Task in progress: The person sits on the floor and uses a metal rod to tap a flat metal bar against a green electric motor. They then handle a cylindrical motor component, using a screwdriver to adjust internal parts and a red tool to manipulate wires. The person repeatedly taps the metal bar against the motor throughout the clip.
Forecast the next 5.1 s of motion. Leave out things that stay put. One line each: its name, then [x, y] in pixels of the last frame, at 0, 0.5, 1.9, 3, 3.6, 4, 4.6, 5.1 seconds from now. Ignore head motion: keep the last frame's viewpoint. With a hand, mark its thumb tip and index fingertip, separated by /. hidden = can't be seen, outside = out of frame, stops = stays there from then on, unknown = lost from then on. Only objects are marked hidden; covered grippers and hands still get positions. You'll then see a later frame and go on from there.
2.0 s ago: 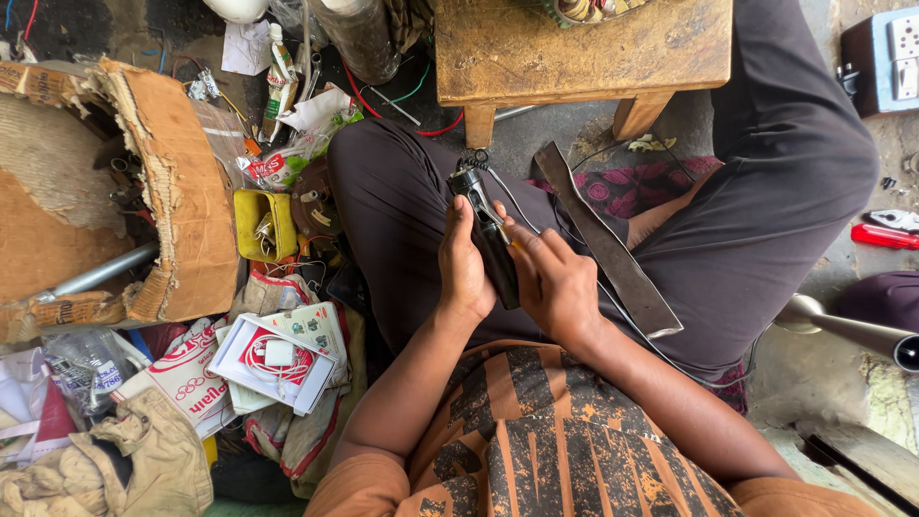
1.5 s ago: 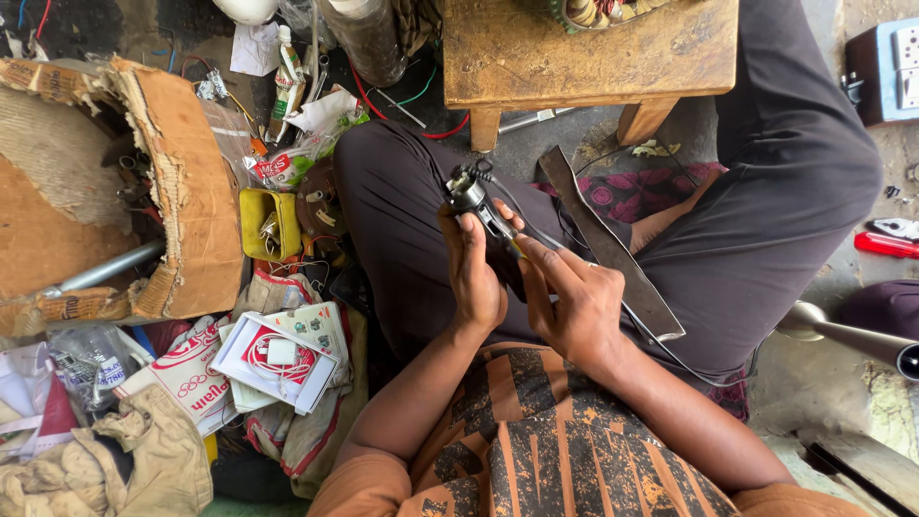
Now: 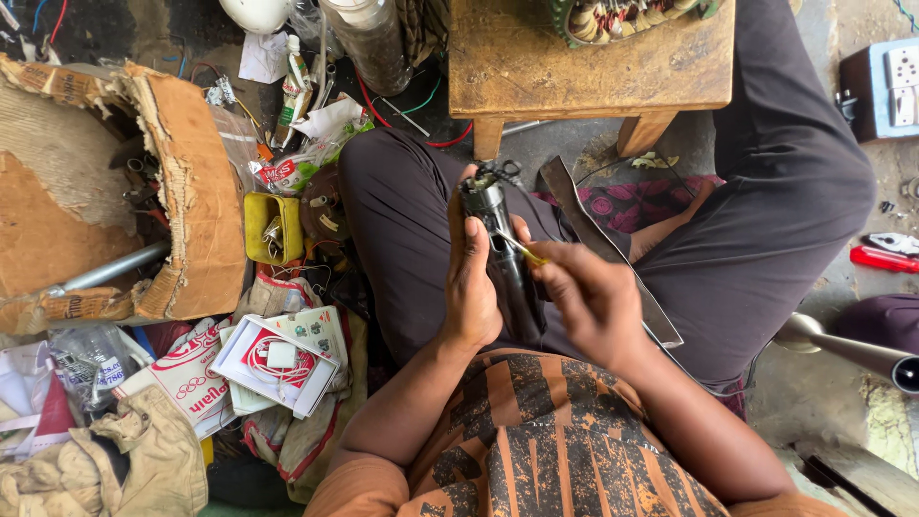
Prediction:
black cylindrical motor housing: [503, 256] [506, 254] [529, 276] [544, 277] [531, 308] [534, 313] [523, 283] [547, 296]
small yellow screwdriver: [534, 258] [559, 261] hidden hidden [629, 342] [603, 341] [599, 295] [573, 305]
left hand: [470, 220]/[470, 171] [487, 215]/[493, 167] [554, 294]/[549, 210] [556, 310]/[561, 226] [559, 325]/[544, 259] [546, 310]/[545, 267] [564, 300]/[542, 214] [563, 324]/[566, 267]
right hand: [546, 269]/[534, 248] [567, 249]/[544, 247] [590, 278]/[575, 262] [598, 311]/[572, 288] [652, 378]/[655, 342] [635, 379]/[627, 329] [609, 317]/[607, 285] [604, 316]/[590, 300]

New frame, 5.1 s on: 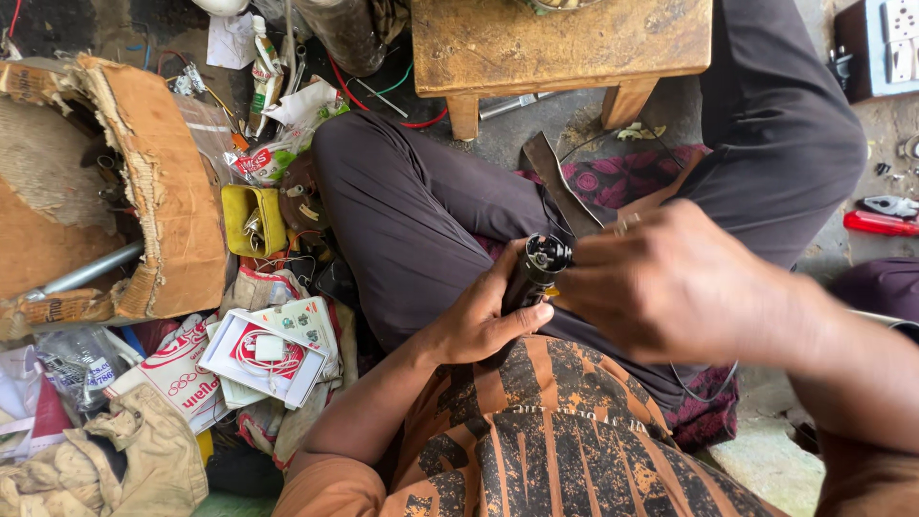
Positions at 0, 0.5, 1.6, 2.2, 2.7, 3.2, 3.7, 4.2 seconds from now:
black cylindrical motor housing: [531, 283] [529, 292] [505, 281] [507, 279] [503, 275] [505, 280] [509, 292] [526, 291]
small yellow screwdriver: [554, 293] [556, 296] [537, 286] [537, 280] [532, 285] [571, 302] [608, 329] [558, 302]
left hand: [548, 311]/[550, 251] [550, 317]/[556, 264] [538, 293]/[507, 226] [508, 266]/[512, 223] [478, 237]/[503, 204] [513, 286]/[506, 235] [519, 316]/[516, 239] [532, 312]/[535, 257]
right hand: [586, 303]/[571, 287] [583, 307]/[572, 292] [567, 314]/[550, 283] [556, 289]/[554, 274] [543, 295]/[549, 278] [588, 305]/[588, 290] [601, 334]/[608, 322] [569, 319]/[578, 307]

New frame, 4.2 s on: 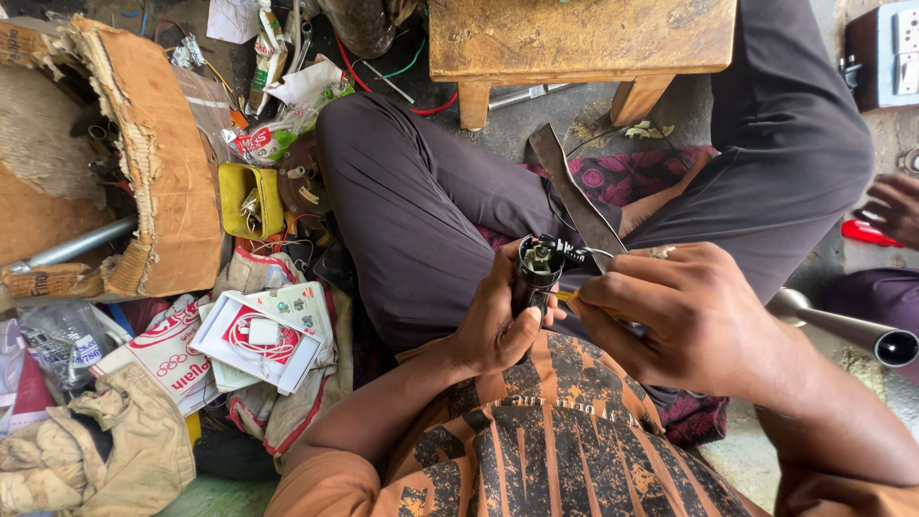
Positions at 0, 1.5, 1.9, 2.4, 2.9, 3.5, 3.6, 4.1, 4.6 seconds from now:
small yellow screwdriver: [572, 297] [567, 292] [580, 284] [597, 275] [593, 274] [596, 277] [596, 277] [598, 280] [568, 291]
right hand: [582, 315]/[593, 304] [582, 316]/[585, 299] [582, 317]/[566, 292] [577, 298]/[571, 283] [568, 300]/[572, 293] [585, 320]/[573, 292] [579, 317]/[574, 293] [568, 304]/[562, 295] [594, 321]/[576, 300]

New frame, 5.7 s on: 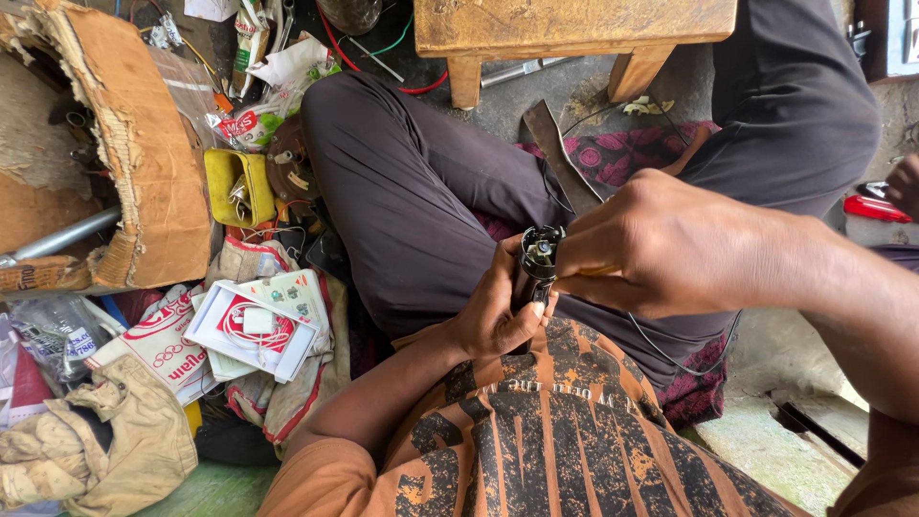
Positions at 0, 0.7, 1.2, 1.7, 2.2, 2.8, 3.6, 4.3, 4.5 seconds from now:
black cylindrical motor housing: [536, 276] [523, 274] [527, 250] [550, 250] [576, 252] [592, 257] [571, 273] [555, 271] [549, 263]
small yellow screwdriver: [592, 270] [646, 251] [595, 294] [652, 280] [712, 265] [838, 206] hidden hidden hidden
left hand: [541, 304]/[544, 247] [536, 289]/[530, 223] [545, 257]/[540, 202] [573, 260]/[571, 188] [597, 254]/[606, 200] [611, 263]/[625, 221] [613, 252]/[635, 212] [594, 252]/[626, 219] [584, 236]/[621, 222]
right hand: [574, 294]/[580, 281] [613, 268]/[620, 260] [572, 257]/[568, 220] [575, 250]/[580, 223] [747, 213]/[757, 203] [873, 159]/[871, 177] [664, 223]/[648, 207] [691, 195]/[686, 191] [689, 191]/[686, 186]

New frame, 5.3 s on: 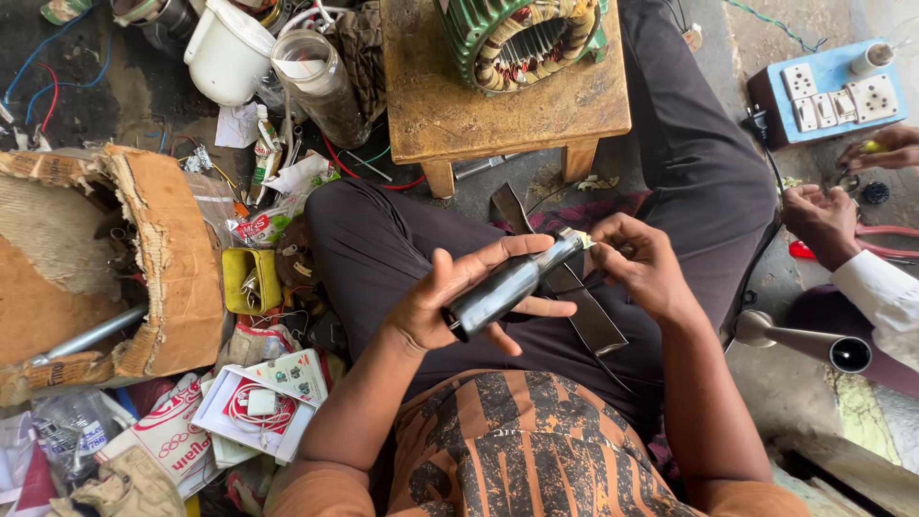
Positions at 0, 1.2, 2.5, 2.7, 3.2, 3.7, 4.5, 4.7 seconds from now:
black cylindrical motor housing: [505, 289] [476, 229] [410, 227] [398, 227] [384, 226] [370, 240] [363, 277] [358, 261]
left hand: [440, 252]/[548, 239] [420, 196]/[471, 203] [359, 184]/[406, 183] [352, 189]/[401, 180] [309, 197]/[357, 168] [277, 226]/[279, 194] [276, 248]/[339, 190] [273, 235]/[337, 185]
right hand: [594, 247]/[590, 240] [554, 305]/[544, 280] [479, 356]/[489, 308] [522, 254]/[532, 243] [506, 236]/[504, 225] [475, 299]/[490, 273] [448, 377]/[472, 327] [470, 399]/[490, 337]

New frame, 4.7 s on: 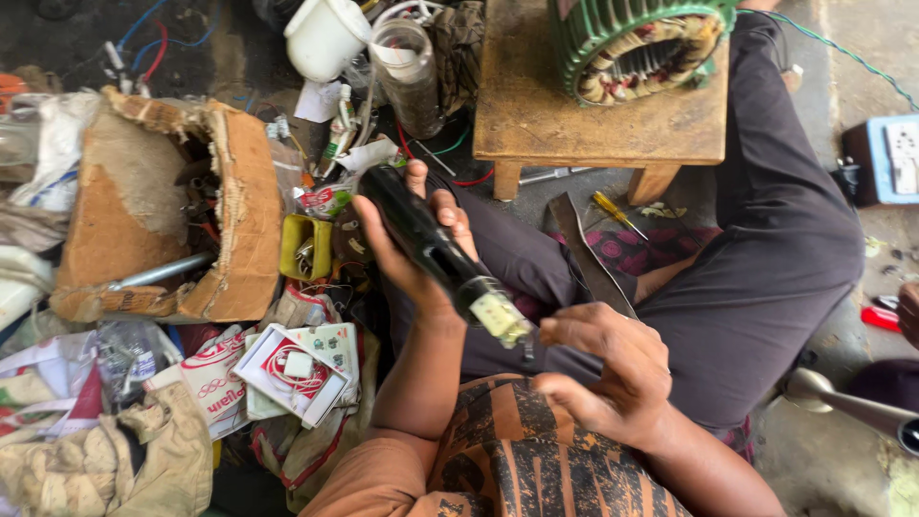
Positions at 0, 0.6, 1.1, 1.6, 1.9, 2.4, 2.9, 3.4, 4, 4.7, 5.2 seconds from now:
black cylindrical motor housing: [425, 241] [470, 239] [498, 239] [485, 237] [488, 234] [480, 233] [480, 235] [476, 236] [478, 229] [471, 222] [471, 220]
large red screwdriver: [882, 317] [879, 294] [878, 284] [813, 331] [741, 383] [568, 336] [520, 283] [517, 282] [520, 276] [512, 269] [507, 264]
left hand: [352, 205]/[420, 166] [432, 182]/[483, 185] [467, 169]/[503, 172] [446, 167]/[472, 171] [444, 164]/[472, 168] [433, 169]/[457, 163] [436, 186]/[466, 179] [437, 189]/[466, 187] [439, 181]/[464, 185] stops
right hand: [528, 385]/[556, 329] [849, 280]/[876, 271] [894, 286]/outside [880, 263]/outside [752, 388]/[807, 377] [582, 363]/[610, 355] [539, 315]/[518, 274] [535, 315]/[520, 274] [533, 309]/[516, 267] [525, 299]/[510, 257] [520, 302]/[507, 257]

